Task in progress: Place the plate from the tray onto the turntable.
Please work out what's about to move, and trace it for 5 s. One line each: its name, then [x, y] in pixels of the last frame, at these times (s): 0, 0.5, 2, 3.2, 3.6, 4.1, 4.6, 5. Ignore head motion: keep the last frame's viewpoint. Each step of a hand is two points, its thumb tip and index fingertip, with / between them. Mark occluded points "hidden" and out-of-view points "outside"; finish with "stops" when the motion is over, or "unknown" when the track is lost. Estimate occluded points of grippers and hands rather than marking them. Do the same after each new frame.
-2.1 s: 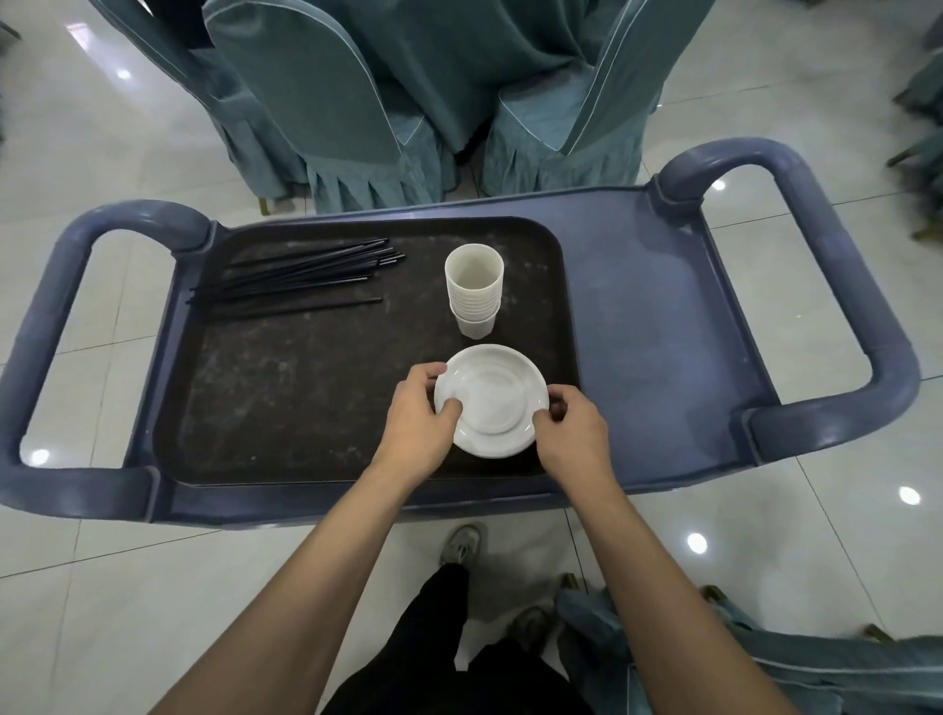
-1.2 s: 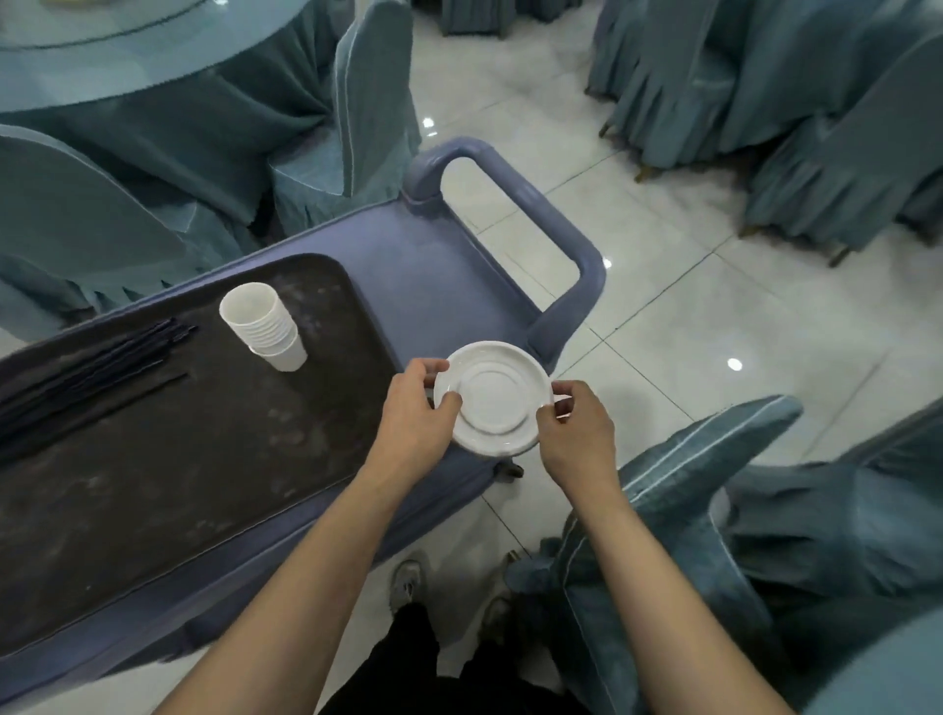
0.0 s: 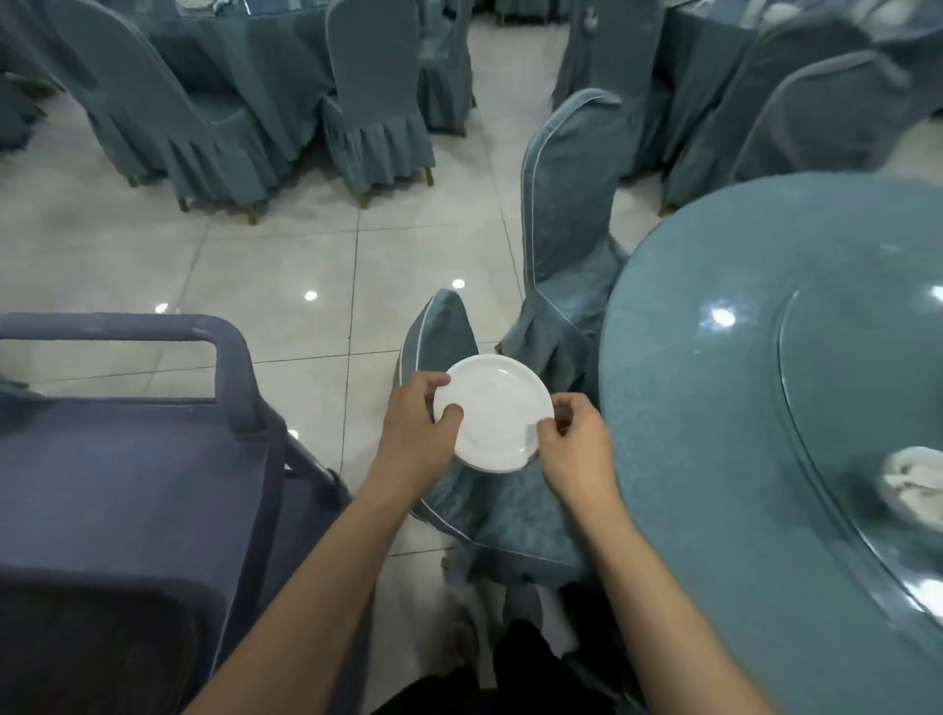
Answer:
small white plate: [494, 413] [631, 428] [851, 405] [841, 410] [847, 403] stops
left hand: [455, 407]/[453, 379] [613, 409]/[618, 384] [854, 370]/[858, 361] [847, 390]/[856, 381] [850, 383]/[857, 375] [809, 362]/[818, 353] [766, 355]/[766, 344] [695, 357]/[697, 348]
right hand: [550, 421]/[549, 405] [700, 456]/[699, 442] outside [920, 420]/[907, 422] [923, 409]/[922, 402] [888, 383]/[884, 377] [827, 365]/[820, 358] [746, 356]/[738, 347]

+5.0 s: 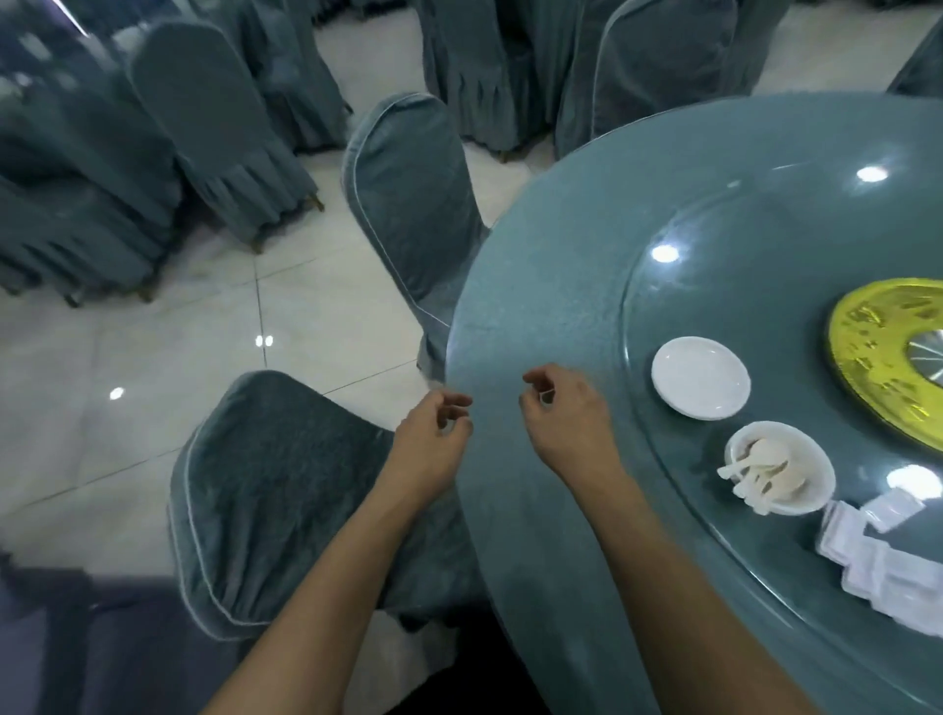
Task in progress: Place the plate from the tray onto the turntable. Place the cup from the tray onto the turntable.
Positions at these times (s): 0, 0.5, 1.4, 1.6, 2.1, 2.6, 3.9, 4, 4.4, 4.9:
left hand: [458, 416]/[464, 401] [298, 490]/[305, 473] outside outside outside outside outside outside outside outside
right hand: [521, 394]/[519, 382] [363, 446]/[363, 432] outside outside outside outside outside outside outside outside

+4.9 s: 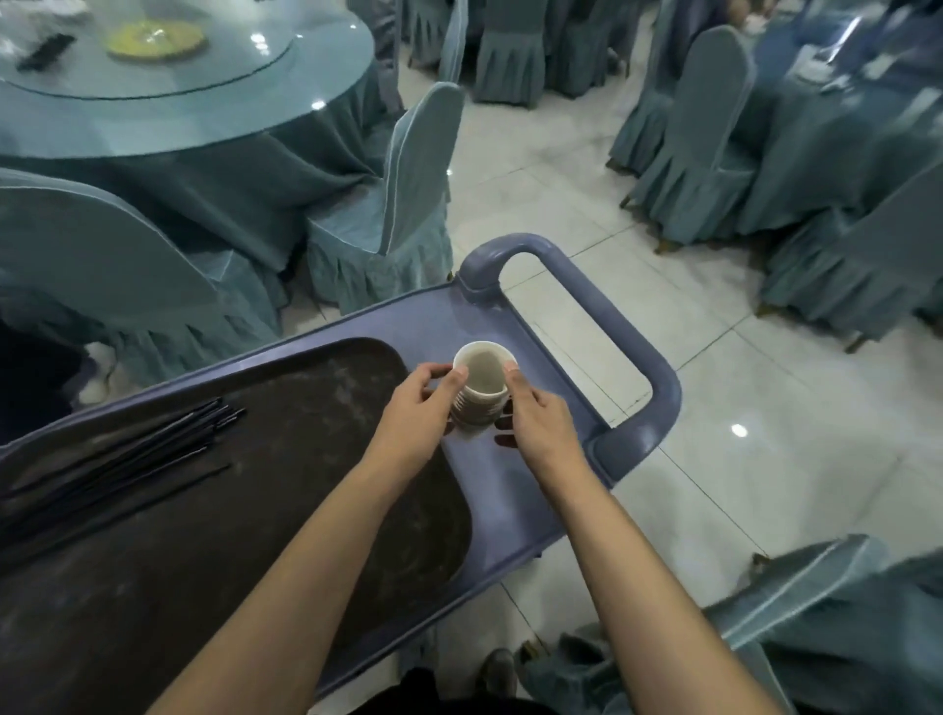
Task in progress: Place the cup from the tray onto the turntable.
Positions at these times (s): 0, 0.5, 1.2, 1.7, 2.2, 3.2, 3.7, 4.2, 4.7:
stack of white cups: [482, 383] [621, 428] [836, 607] outside outside hidden hidden hidden hidden
left hand: [458, 368]/[461, 369] [614, 400]/[612, 405] [832, 567]/[831, 573] outside outside unknown
right hand: [506, 362]/[489, 406] [669, 407]/[625, 449] [914, 632]/[834, 629] outside outside unknown

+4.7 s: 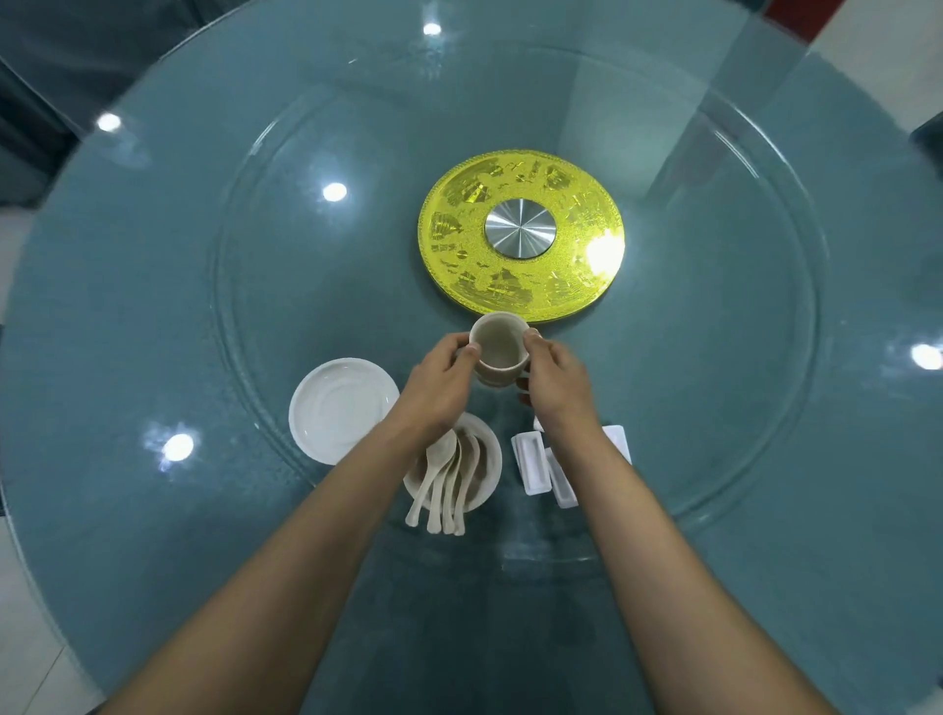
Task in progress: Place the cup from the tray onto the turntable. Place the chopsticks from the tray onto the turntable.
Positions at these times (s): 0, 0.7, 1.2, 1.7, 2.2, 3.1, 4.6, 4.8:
left hand: [471, 342]/[483, 345] [433, 387]/[449, 380] [360, 495]/[384, 497] [243, 645]/[276, 625] outside outside unknown
right hand: [524, 327]/[513, 346] [520, 348]/[515, 355] [452, 449]/[449, 435] [324, 571]/[327, 540] outside outside unknown

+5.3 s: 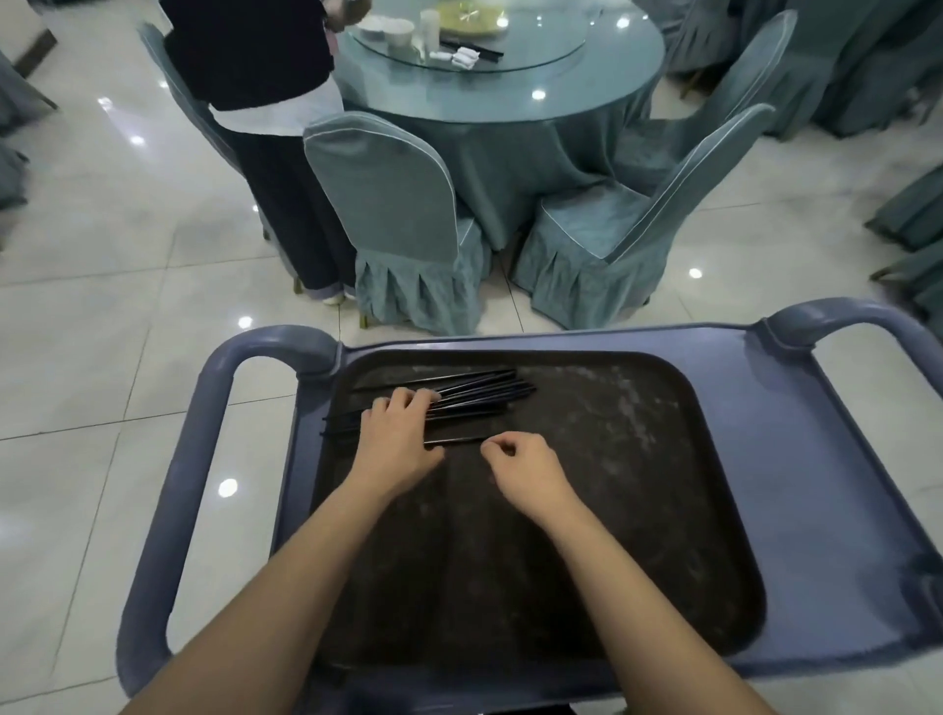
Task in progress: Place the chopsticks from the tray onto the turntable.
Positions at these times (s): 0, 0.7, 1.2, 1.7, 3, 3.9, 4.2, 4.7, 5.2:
bundle of black chopsticks: [439, 401] [428, 400] [431, 400] [442, 419] [479, 463] [685, 568] [842, 702] outside outside
left hand: [443, 446]/[436, 390] [430, 439]/[418, 365] [433, 440]/[426, 382] [438, 447]/[425, 405] [490, 478]/[487, 467] [719, 590]/[730, 589] outside outside outside
right hand: [487, 442]/[479, 448] [463, 429]/[464, 432] [463, 433]/[462, 436] [467, 437]/[461, 445] [494, 426]/[485, 447] [716, 537]/[698, 547] [890, 661]/[863, 661] outside outside

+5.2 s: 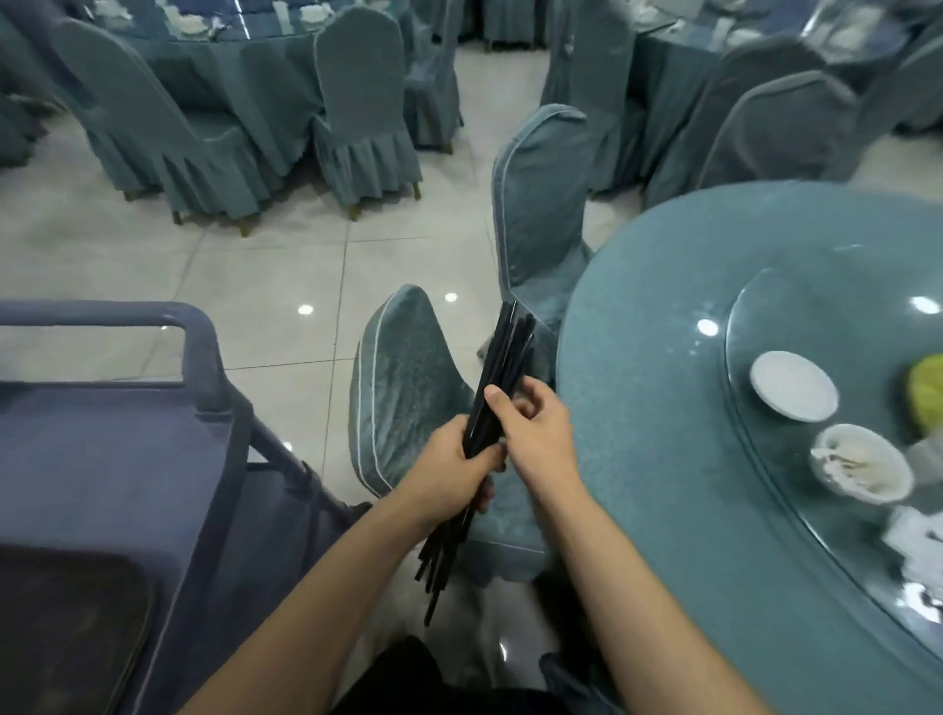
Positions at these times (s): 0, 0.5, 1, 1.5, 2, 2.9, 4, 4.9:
bundle of black chopsticks: [477, 450] [610, 424] [703, 432] [816, 539] outside outside outside outside
left hand: [497, 447]/[489, 448] [641, 429]/[630, 428] [720, 443]/[716, 439] [848, 554]/[864, 559] outside outside outside outside
right hand: [492, 390]/[500, 390] [646, 387]/[649, 383] [752, 409]/[756, 407] [879, 522]/[892, 537] outside outside outside outside

